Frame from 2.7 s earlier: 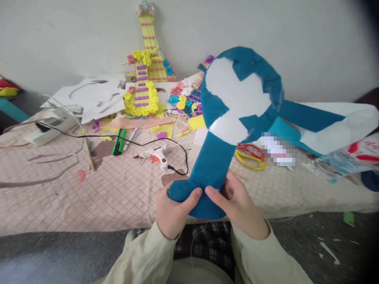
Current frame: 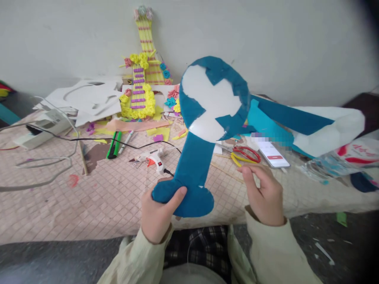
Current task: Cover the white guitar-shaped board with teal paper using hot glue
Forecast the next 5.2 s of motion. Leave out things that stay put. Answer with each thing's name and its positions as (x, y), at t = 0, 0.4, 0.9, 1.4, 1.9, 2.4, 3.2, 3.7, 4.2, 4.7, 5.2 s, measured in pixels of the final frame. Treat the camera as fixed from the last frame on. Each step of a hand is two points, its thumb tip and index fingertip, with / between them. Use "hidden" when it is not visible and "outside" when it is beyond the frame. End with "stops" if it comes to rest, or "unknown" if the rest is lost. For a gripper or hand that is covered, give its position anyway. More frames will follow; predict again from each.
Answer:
teal-covered guitar-shaped board: (205, 133) (193, 119) (168, 51) (175, 87) (184, 90) (184, 90) (185, 90) (187, 92) stops
red and yellow scissors: (236, 153) (235, 151) (256, 114) (222, 122) (192, 130) (191, 130) (191, 128) (192, 130) stops
left hand: (186, 187)/(179, 186) (176, 173)/(168, 175) (153, 115)/(147, 114) (159, 132)/(156, 135) (165, 136)/(161, 136) (165, 137)/(162, 136) (165, 137)/(162, 135) (165, 138)/(162, 136) (165, 138)/(163, 135) (165, 138)/(162, 135) (165, 138)/(162, 138)
right hand: (246, 170)/(240, 169) (240, 159)/(239, 149) (250, 134)/(255, 123) unknown

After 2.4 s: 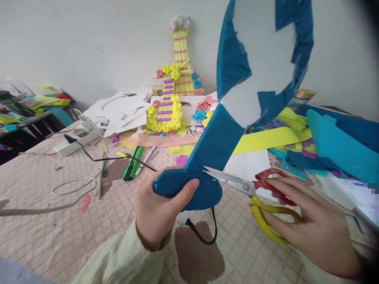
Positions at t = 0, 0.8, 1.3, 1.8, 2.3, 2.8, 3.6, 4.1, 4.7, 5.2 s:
teal-covered guitar-shaped board: (236, 109) (240, 110) (241, 112) (242, 111) (240, 110) (241, 114) (241, 117) (243, 117) (241, 117) (245, 117)
right hand: (260, 203)/(263, 183) (264, 200)/(265, 180) (264, 198)/(268, 183) (262, 199)/(268, 185) (264, 198)/(272, 187) (265, 204)/(273, 183) (261, 203)/(270, 187) (264, 198)/(274, 184) (264, 197)/(274, 181) (264, 197)/(276, 181)

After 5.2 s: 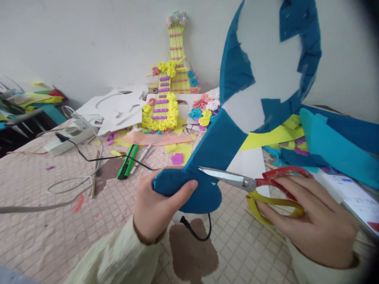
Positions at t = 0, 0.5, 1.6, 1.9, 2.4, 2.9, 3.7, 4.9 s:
teal-covered guitar-shaped board: (239, 114) (235, 115) (220, 113) (238, 118) (252, 127) (243, 136) (260, 157) outside
red and yellow scissors: (251, 185) (262, 183) (267, 182) (262, 177) stops
left hand: (194, 182)/(190, 177) (193, 181)/(188, 183) (184, 167)/(183, 163) (191, 170)/(190, 172) (197, 177)/(197, 185) (208, 190)/(207, 187) (213, 199)/(211, 201) unknown
right hand: (258, 194)/(269, 178) (260, 194)/(274, 173) (271, 173)/(264, 165) (219, 184)/(209, 177) (224, 190)/(217, 168) (223, 196)/(217, 175) (262, 172)/(262, 182) (344, 177)/(308, 170)

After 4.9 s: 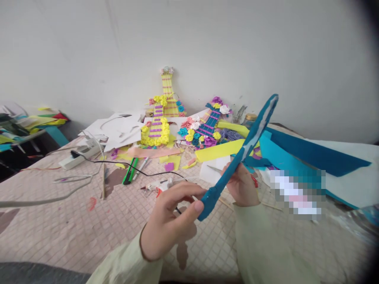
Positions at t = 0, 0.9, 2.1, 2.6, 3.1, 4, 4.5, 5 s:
teal-covered guitar-shaped board: (242, 155) (254, 153) (249, 156) (250, 156) (249, 156) (244, 155) (233, 154) (231, 155)
left hand: (201, 202)/(208, 195) (203, 205)/(201, 196) (191, 194)/(199, 199) (200, 203)/(200, 198) (201, 207)/(200, 200) (189, 204)/(195, 202) (186, 195)/(186, 199) (183, 195)/(187, 199)
right hand: (239, 163)/(232, 162) (240, 165)/(238, 163) (237, 165)/(239, 163) (237, 166)/(238, 162) (238, 167)/(238, 162) (238, 165)/(233, 164) (232, 164)/(235, 173) (230, 165)/(233, 172)

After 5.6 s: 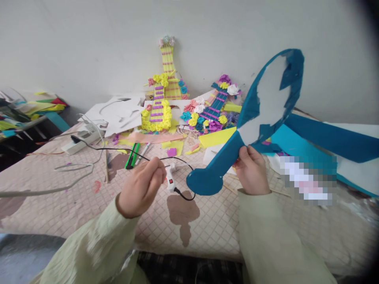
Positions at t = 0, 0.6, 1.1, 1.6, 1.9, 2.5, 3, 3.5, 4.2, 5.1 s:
teal-covered guitar-shaped board: (246, 135) (249, 136) (256, 135) (260, 137) (255, 137) (253, 138) (250, 138) (263, 145) (238, 138) (237, 142)
left hand: (160, 170)/(163, 181) (195, 192)/(199, 180) (196, 185)/(199, 180) (200, 181)/(195, 180) (197, 181)/(193, 177) (199, 177)/(193, 181) (199, 179)/(197, 176) (221, 209)/(219, 190) (183, 166)/(183, 162) (215, 198)/(211, 186)
right hand: (242, 146)/(242, 156) (244, 149)/(244, 156) (250, 148)/(247, 156) (252, 150)/(246, 152) (249, 149)/(246, 153) (247, 150)/(245, 156) (245, 150)/(243, 154) (251, 153)/(248, 152) (237, 151)/(239, 163) (234, 149)/(234, 154)

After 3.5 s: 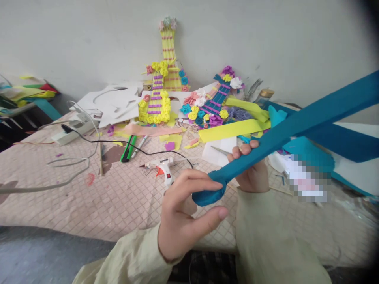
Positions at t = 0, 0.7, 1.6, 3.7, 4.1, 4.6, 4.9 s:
teal-covered guitar-shaped board: (272, 140) (243, 132) (240, 137) hidden (231, 167) (227, 170) (254, 168)
left hand: (222, 208)/(221, 188) (182, 161)/(182, 156) (215, 195)/(210, 182) (232, 180)/(214, 153) (210, 178)/(208, 166) (201, 196)/(202, 180) (167, 193)/(171, 190)
right hand: (256, 149)/(252, 147) (240, 146)/(241, 159) (236, 144)/(235, 149) unknown

